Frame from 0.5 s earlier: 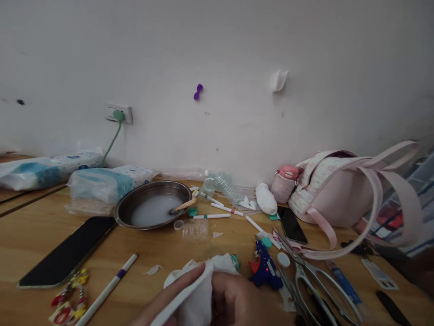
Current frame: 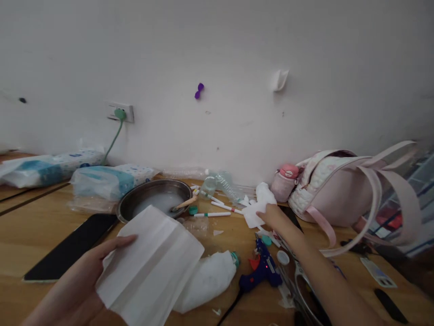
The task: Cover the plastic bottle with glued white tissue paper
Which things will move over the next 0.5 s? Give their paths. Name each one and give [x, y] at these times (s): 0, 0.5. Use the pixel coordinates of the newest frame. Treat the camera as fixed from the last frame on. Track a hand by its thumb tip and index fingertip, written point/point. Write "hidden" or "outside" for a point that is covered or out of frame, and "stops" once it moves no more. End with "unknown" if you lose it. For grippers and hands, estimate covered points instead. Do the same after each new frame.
large white tissue sheet: [151, 267] [188, 238]
left hand: [143, 244]/[147, 246] [175, 226]/[180, 218]
right hand: [254, 207]/[256, 205] [207, 228]/[201, 228]

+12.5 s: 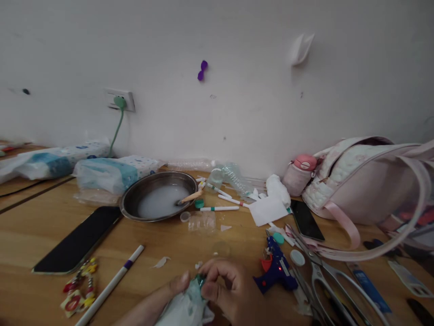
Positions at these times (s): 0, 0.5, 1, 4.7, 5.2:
tissue-covered plastic bottle with green neck: [186, 308] [184, 321] [190, 286] [181, 289] [194, 281]
large white tissue sheet: [183, 312] [182, 323] [186, 289] [180, 292] [194, 282]
right hand: [200, 286]/[209, 292] [193, 298]/[199, 307] [235, 240]/[237, 248] [222, 247]/[213, 261] [202, 302]/[204, 264]

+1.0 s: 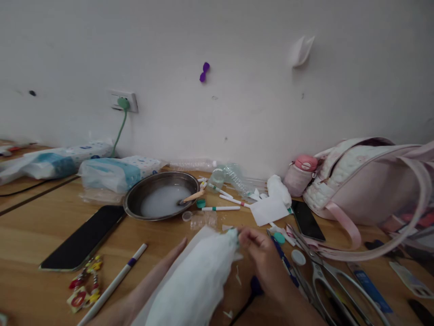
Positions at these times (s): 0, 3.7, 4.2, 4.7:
tissue-covered plastic bottle with green neck: [193, 283] [184, 285] [197, 277] [179, 270]
large white tissue sheet: [190, 285] [184, 288] [197, 279] [178, 272]
left hand: [198, 242]/[224, 257] [190, 245]/[202, 264] [186, 246]/[198, 248] [174, 242]/[197, 248]
right hand: [237, 238]/[239, 246] [224, 244]/[215, 259] [205, 298]/[206, 261] [191, 194]/[199, 194]

